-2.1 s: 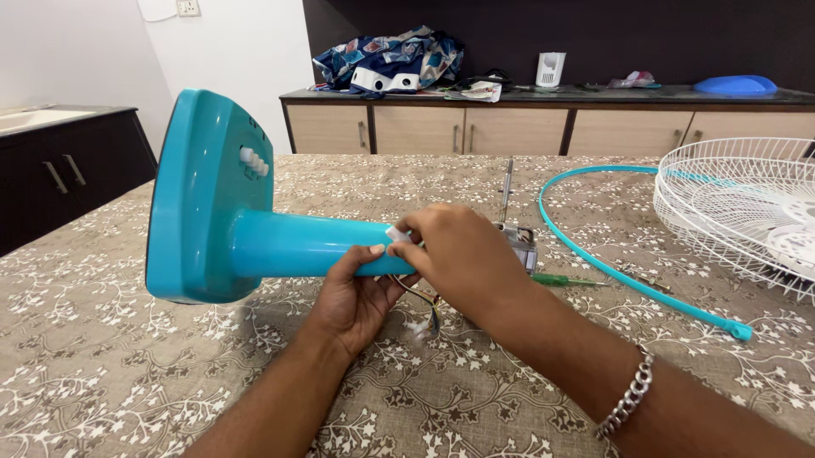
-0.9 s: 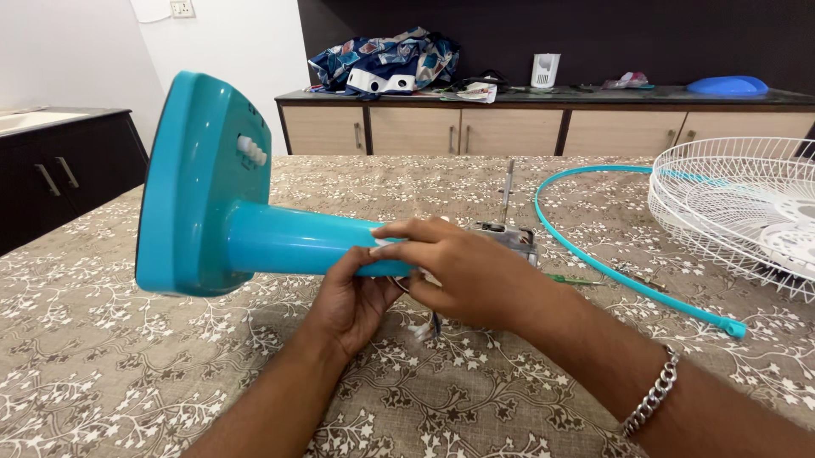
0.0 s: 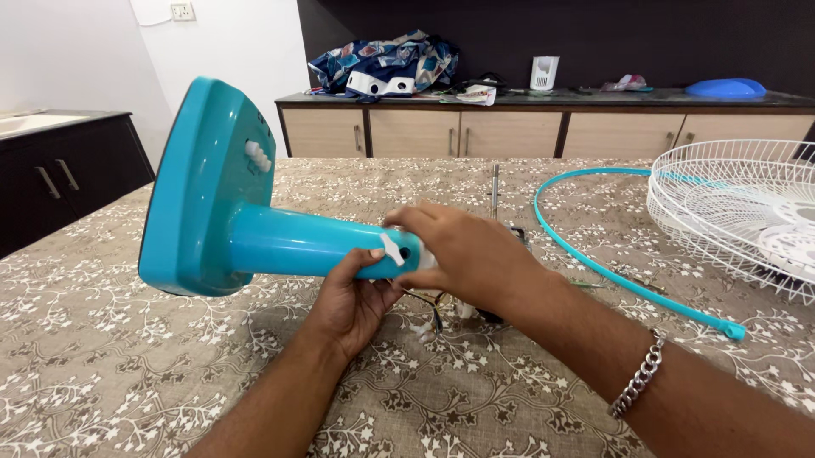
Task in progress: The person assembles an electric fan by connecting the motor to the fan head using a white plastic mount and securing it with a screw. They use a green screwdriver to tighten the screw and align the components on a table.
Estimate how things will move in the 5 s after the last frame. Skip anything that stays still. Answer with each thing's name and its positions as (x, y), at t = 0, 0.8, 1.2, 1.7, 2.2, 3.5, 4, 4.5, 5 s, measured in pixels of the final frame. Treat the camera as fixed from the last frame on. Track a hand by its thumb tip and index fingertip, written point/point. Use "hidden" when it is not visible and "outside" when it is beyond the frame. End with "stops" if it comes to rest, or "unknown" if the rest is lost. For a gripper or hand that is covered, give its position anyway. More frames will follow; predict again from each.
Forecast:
grey metal fan motor: (513, 237) (498, 260) (513, 237) (514, 238) (507, 245) (505, 240) (502, 246) (518, 239) (515, 235)
left hand: (375, 248)/(390, 240) (374, 255)/(390, 248) (375, 251)/(386, 248) (374, 249)/(392, 245) (376, 250)/(391, 244) (342, 224)/(378, 233) (345, 224)/(386, 230) stops
right hand: (402, 288)/(393, 225) (399, 271)/(426, 258) (388, 299)/(417, 247) (400, 272)/(401, 220) (385, 273)/(379, 235) (388, 279)/(414, 226) (381, 315)/(392, 207) (397, 260)/(430, 237) (413, 259)/(382, 230)

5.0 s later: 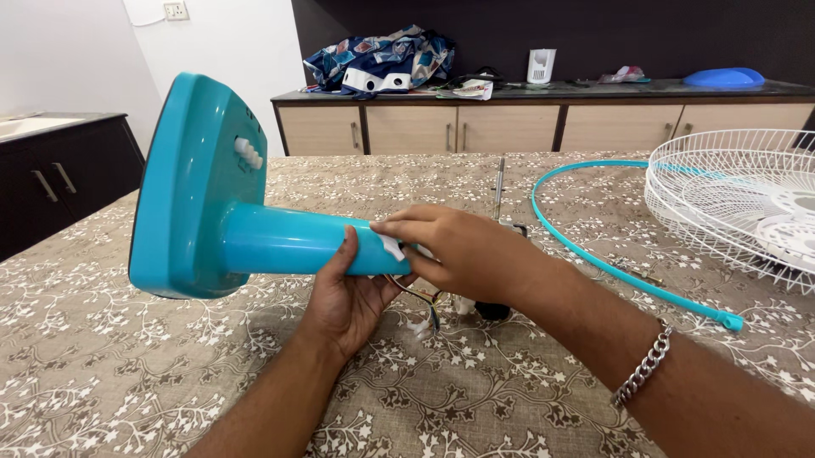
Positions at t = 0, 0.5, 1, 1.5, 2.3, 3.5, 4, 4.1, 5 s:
grey metal fan motor: (512, 234) (512, 241) (491, 257) (482, 256) (484, 254) (482, 244) (484, 252) stops
left hand: (347, 227)/(384, 231) (348, 228)/(385, 233) (362, 241)/(381, 240) stops
right hand: (409, 260)/(378, 232) (388, 274)/(386, 224) (548, 204)/(560, 188) (639, 282)/(644, 278) (653, 263)/(655, 262) (481, 256)/(464, 249) (444, 300)/(435, 324) (435, 317)/(437, 316) (442, 335)/(459, 349)

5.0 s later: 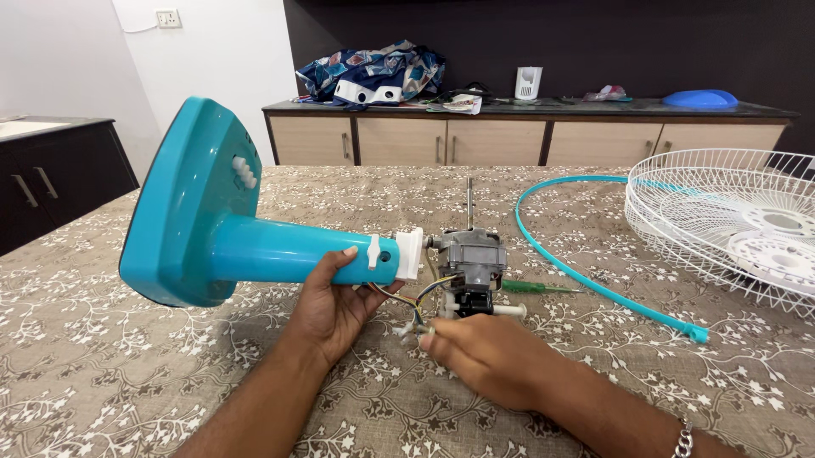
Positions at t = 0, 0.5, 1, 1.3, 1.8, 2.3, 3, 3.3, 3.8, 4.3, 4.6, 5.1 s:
right hand: (430, 340)/(446, 354) (451, 335)/(466, 335) (454, 326)/(467, 346) (453, 325)/(469, 349) (446, 335)/(469, 349) (473, 309)/(484, 327) (556, 292)/(569, 303) (552, 293)/(569, 306) (552, 288)/(564, 300) (562, 283)/(567, 295) (568, 264)/(563, 276) (524, 210)/(516, 205)

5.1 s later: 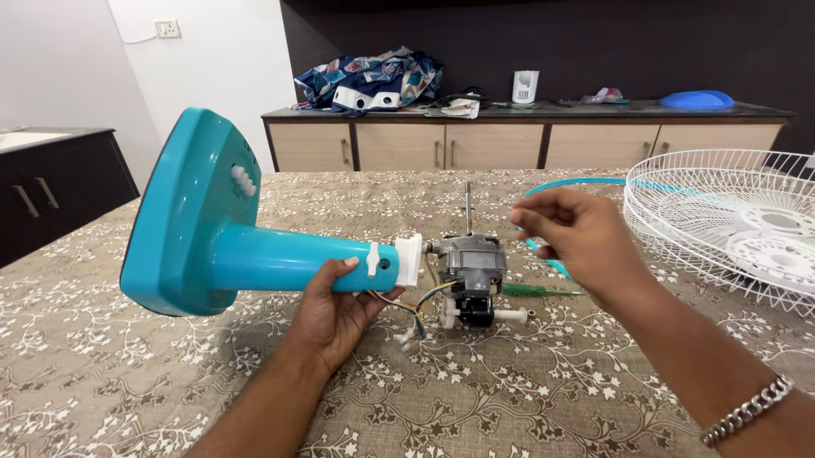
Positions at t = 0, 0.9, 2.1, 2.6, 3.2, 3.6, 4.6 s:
teal fan base with neck: (220, 233) (221, 228) (229, 241) (232, 242) (204, 254) (179, 270) (163, 286)
grey metal fan motor: (472, 265) (492, 261) (474, 259) (471, 256) (477, 255) stops
white plastic wing knob: (372, 260) (380, 264) (372, 237) (372, 235) (359, 247) (352, 261) (355, 281)
left hand: (350, 259)/(368, 256) (356, 263)/(378, 255) (339, 245)/(353, 250) (345, 258)/(351, 280) (338, 220)/(357, 262) (310, 227)/(353, 274) (317, 241)/(350, 287)
right hand: (523, 216)/(515, 211) (394, 266)/(405, 256) (452, 260)/(484, 240) (450, 260)/(492, 236) (448, 272)/(495, 236) (444, 281)/(495, 232) (454, 290)/(498, 237)

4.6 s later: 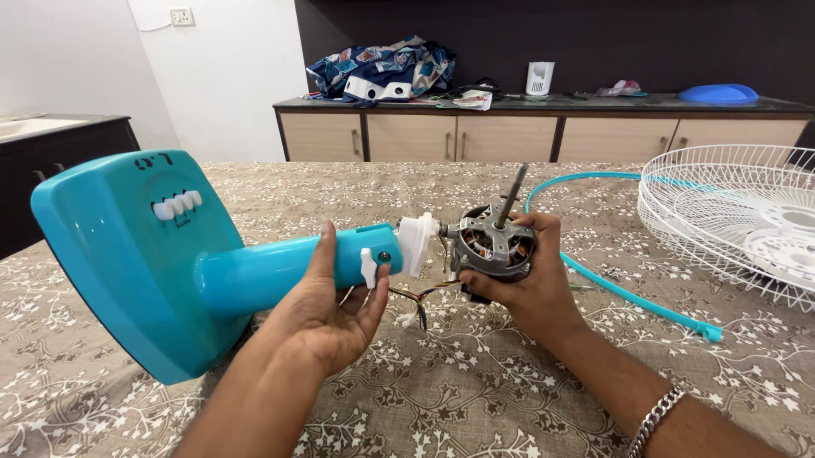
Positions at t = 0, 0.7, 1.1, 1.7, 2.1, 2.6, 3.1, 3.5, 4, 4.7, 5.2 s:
teal fan base with neck: (182, 268) (179, 233) (194, 246) (195, 265) (180, 276) (190, 264) (177, 253) stops
grey metal fan motor: (494, 246) (483, 256) (494, 257) (464, 282) (454, 288) (459, 292) (461, 295) (458, 296) (457, 312) (453, 314) (450, 315)
white plastic wing knob: (368, 267) (364, 255) (375, 283) (370, 296) hidden hidden hidden hidden hidden hidden hidden
small metal nut: hidden hidden hidden hidden hidden hidden hidden (506, 238) (380, 251) stops
left hand: (330, 227)/(362, 274) (332, 209)/(367, 226) (351, 223)/(362, 247) (347, 237)/(356, 263) (344, 238)/(348, 251) (344, 229)/(339, 236) (342, 232)/(343, 238) (333, 239)/(342, 243) (332, 244)/(352, 242) (328, 237)/(355, 235) (324, 233)/(358, 231)
right hand: (466, 277)/(512, 225) (455, 296)/(485, 217) (469, 295)/(481, 236) (457, 340)/(444, 279) (469, 353)/(454, 253) (535, 316)/(526, 303) (543, 313)/(544, 308) (509, 243)/(512, 241) (387, 258)/(382, 235) (384, 256)/(388, 236) (385, 258)/(383, 230)

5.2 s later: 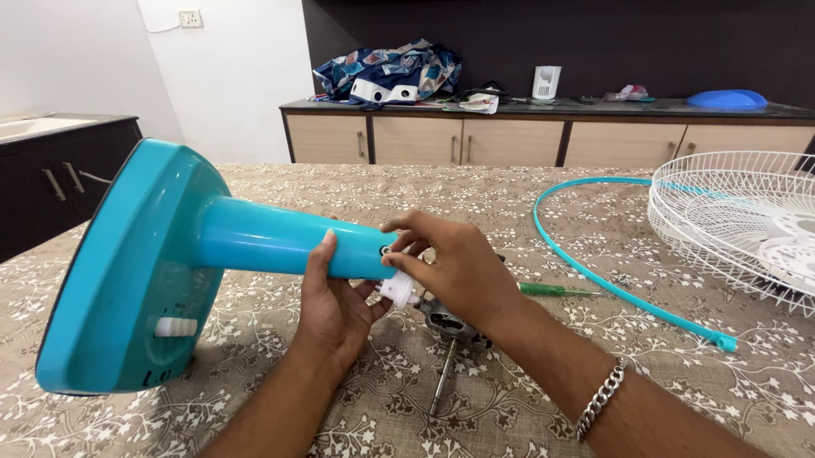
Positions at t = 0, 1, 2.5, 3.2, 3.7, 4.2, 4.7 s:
right hand: (387, 262)/(385, 234) (384, 267)/(400, 252) (375, 268)/(364, 241) (371, 264)/(375, 236) (388, 269)/(373, 236) (366, 266)/(371, 237) (366, 259)/(382, 239)

